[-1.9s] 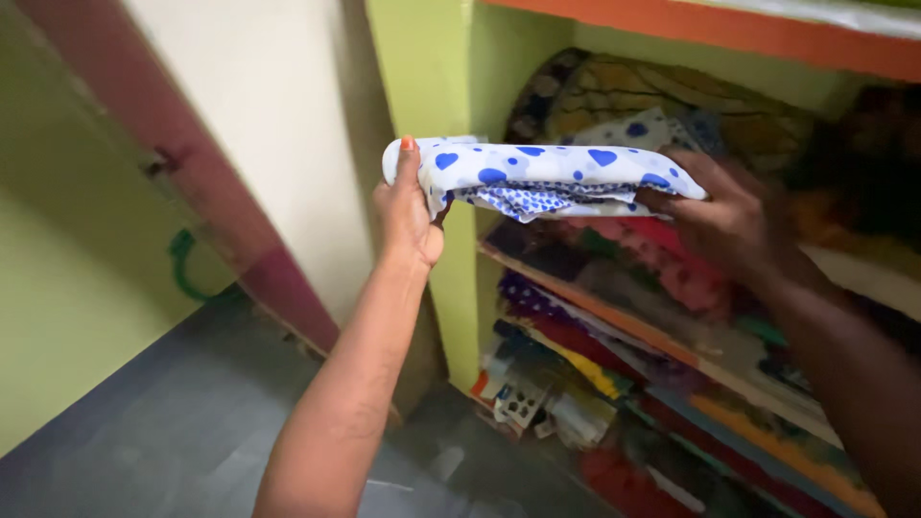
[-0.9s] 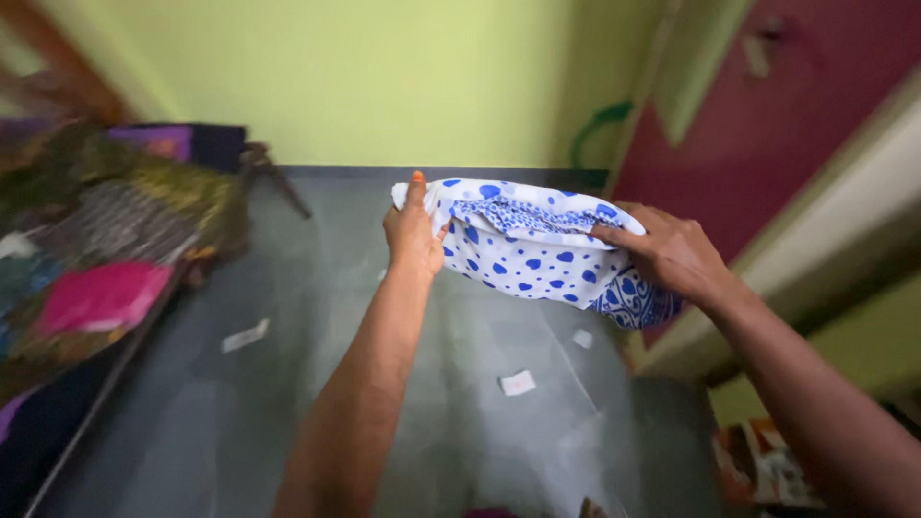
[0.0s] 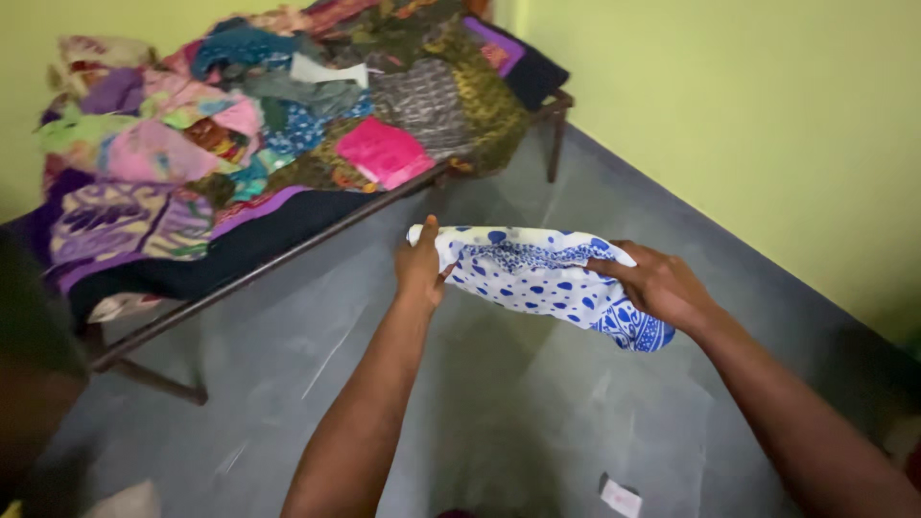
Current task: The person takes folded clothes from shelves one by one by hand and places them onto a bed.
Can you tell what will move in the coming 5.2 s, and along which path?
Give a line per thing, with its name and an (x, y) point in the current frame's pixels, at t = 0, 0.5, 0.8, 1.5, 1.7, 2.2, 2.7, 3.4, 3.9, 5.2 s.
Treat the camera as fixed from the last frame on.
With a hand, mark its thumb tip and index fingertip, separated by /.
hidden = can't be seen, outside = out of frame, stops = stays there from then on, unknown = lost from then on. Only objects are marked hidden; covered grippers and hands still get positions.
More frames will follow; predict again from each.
white cloth with blue hearts: (540, 279) (415, 233) (373, 202) (355, 157) (356, 147) (369, 160) (399, 123) (410, 162) (393, 153) (393, 153)
left hand: (430, 220)/(436, 229) (305, 197)/(315, 206) (279, 177)/(286, 182) (289, 133)/(294, 137) (298, 128)/(305, 132) (328, 131)/(333, 139) (361, 116)/(360, 121) (363, 171)/(355, 171) (397, 161)/(397, 145) (359, 141)/(359, 136)
right hand: (626, 280)/(590, 263) (478, 215)/(448, 205) (430, 186)/(400, 176) (401, 152)/(380, 132) (399, 148)/(379, 128) (397, 163)/(397, 142) (420, 145)/(416, 124) (418, 190)/(413, 170) (403, 178)/(412, 163) (411, 166)/(413, 174)

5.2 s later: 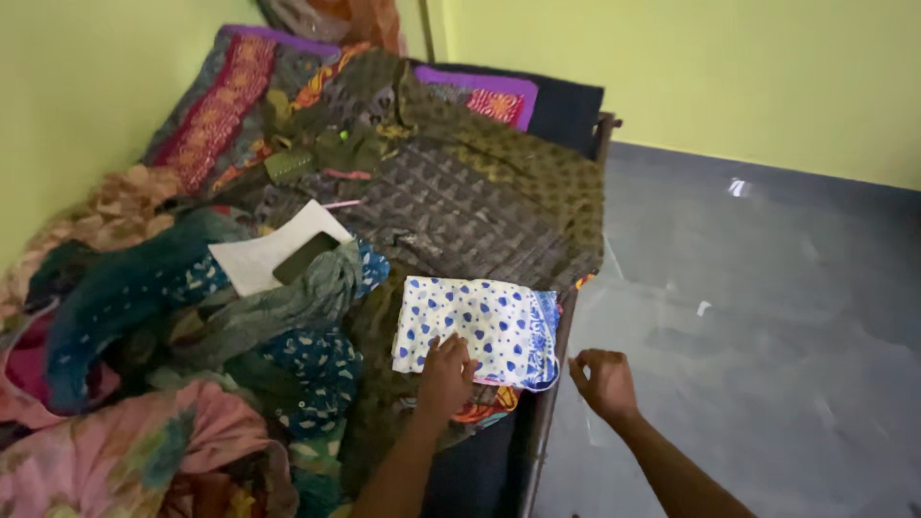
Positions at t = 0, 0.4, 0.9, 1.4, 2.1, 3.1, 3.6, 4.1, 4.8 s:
left hand: (475, 363)/(469, 355) (526, 374)/(523, 323) (606, 417)/(617, 359) outside outside unknown
right hand: (573, 363)/(583, 372) (616, 392)/(632, 346) (771, 493)/(810, 446) outside outside unknown

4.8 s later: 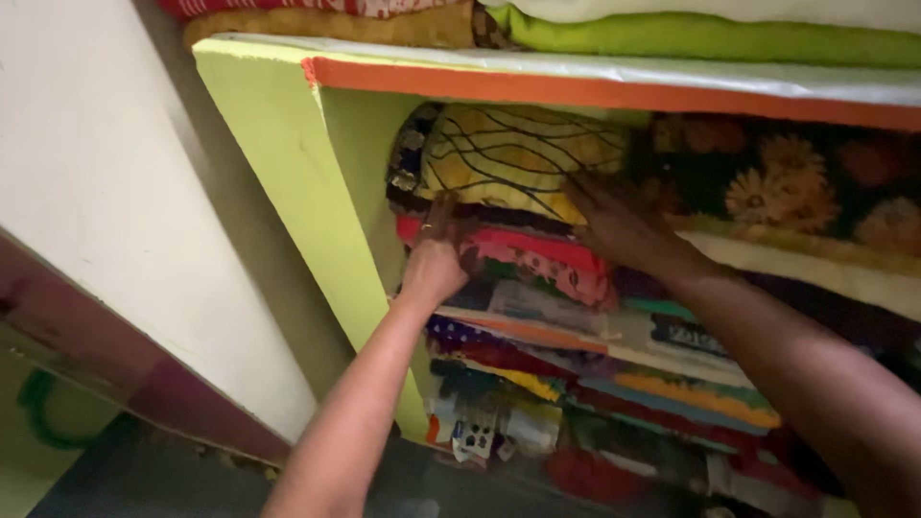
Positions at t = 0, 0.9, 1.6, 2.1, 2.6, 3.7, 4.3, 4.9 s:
yellow cloth with wavy lines: (515, 158) (522, 163) (519, 171) (524, 172) (519, 186) (379, 375) outside outside
left hand: (472, 249)/(474, 217) (463, 198)/(470, 183) (466, 197)/(455, 179) (439, 204)/(446, 195) (436, 249)/(431, 244) (249, 490)/(244, 489) outside unknown
right hand: (576, 233)/(567, 181) (586, 214)/(561, 201) (592, 214)/(579, 198) (583, 219)/(582, 206) (598, 238)/(590, 226) (478, 349)/(446, 338) outside outside

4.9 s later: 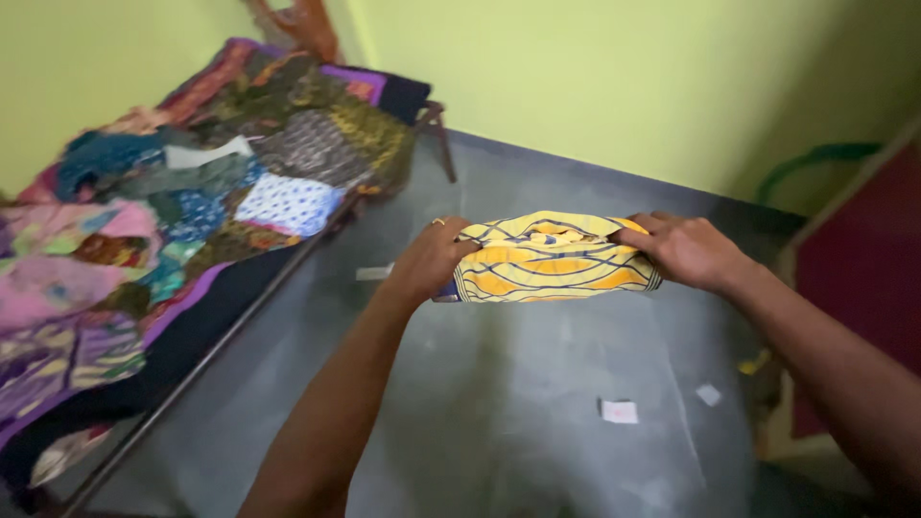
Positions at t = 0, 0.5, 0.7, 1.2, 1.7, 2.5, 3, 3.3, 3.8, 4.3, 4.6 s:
yellow cloth with wavy lines: (550, 259) (404, 257) (376, 246) (319, 212) (247, 202) (233, 172) (267, 182) (279, 188) (307, 158) (312, 179) (312, 193)
left hand: (464, 259)/(477, 246) (328, 270)/(335, 262) (299, 272)/(307, 259) (249, 248)/(257, 234) (175, 237)/(180, 224) (177, 185)/(175, 179) (208, 184)/(217, 180) (232, 187)/(241, 185) (263, 170)/(269, 167) (261, 200)/(266, 197) (261, 218)/(264, 216)
right hand: (641, 251)/(623, 238) (478, 232)/(456, 225) (441, 216)/(423, 208) (374, 176)/(354, 175) (294, 165)/(273, 165) (280, 153)/(269, 147) (312, 171)/(300, 166) (315, 180)/(306, 176) (333, 178)/(325, 171) (339, 208)/(332, 205) (328, 225)/(324, 221)

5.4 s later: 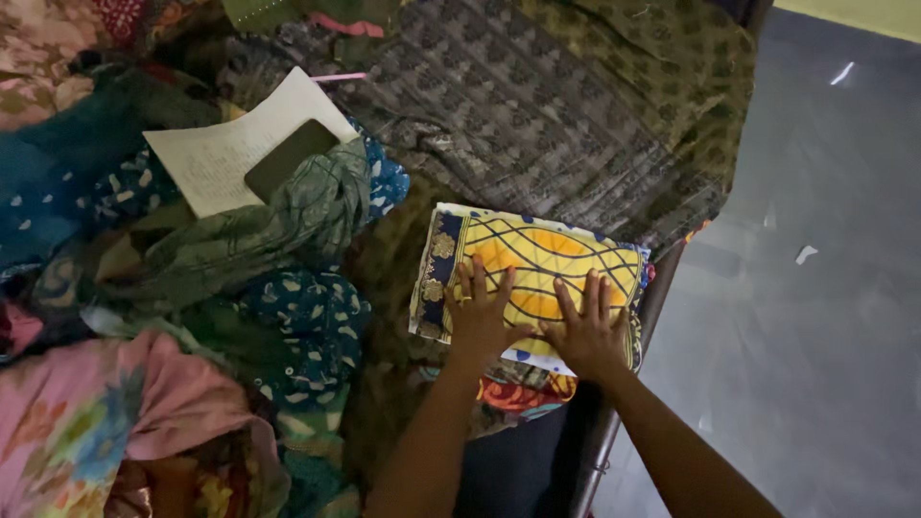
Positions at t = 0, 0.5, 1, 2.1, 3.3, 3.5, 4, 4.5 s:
left hand: (539, 329)/(511, 267) (538, 329)/(515, 267) (485, 357)/(486, 317) (534, 439)/(550, 388) outside outside unknown
right hand: (541, 325)/(558, 279) (542, 327)/(561, 280) (599, 359)/(591, 335) (755, 484)/(765, 433) outside outside unknown

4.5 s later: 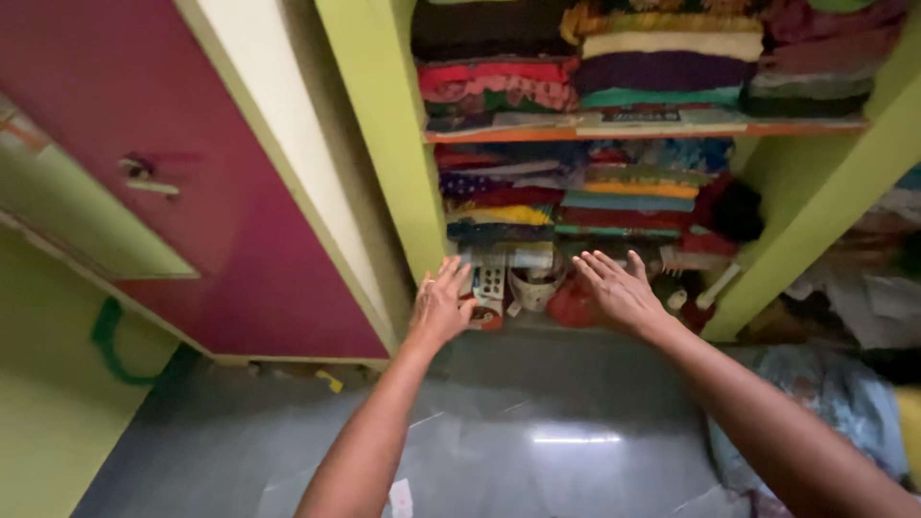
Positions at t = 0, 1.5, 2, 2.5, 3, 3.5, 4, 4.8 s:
grey satin cloth with dark zigzag border: (489, 29) (489, 29) (492, 26) (492, 34) (498, 47) (498, 57) (502, 105) (455, 185)
left hand: (473, 303)/(465, 265) (444, 112)/(433, 109) (442, 73)/(437, 51) (399, 31)/(428, 82) (435, 62)/(438, 68) (432, 40)/(428, 42) (421, 98)/(416, 90) (389, 179)/(378, 163)
right hand: (589, 297)/(580, 258) (512, 64)/(493, 12) (459, 35)/(452, 7) (487, 28)/(485, 13) (498, 73)/(478, 38) (553, 58)/(527, 82) (611, 37)/(573, 54) (499, 122)/(496, 129)

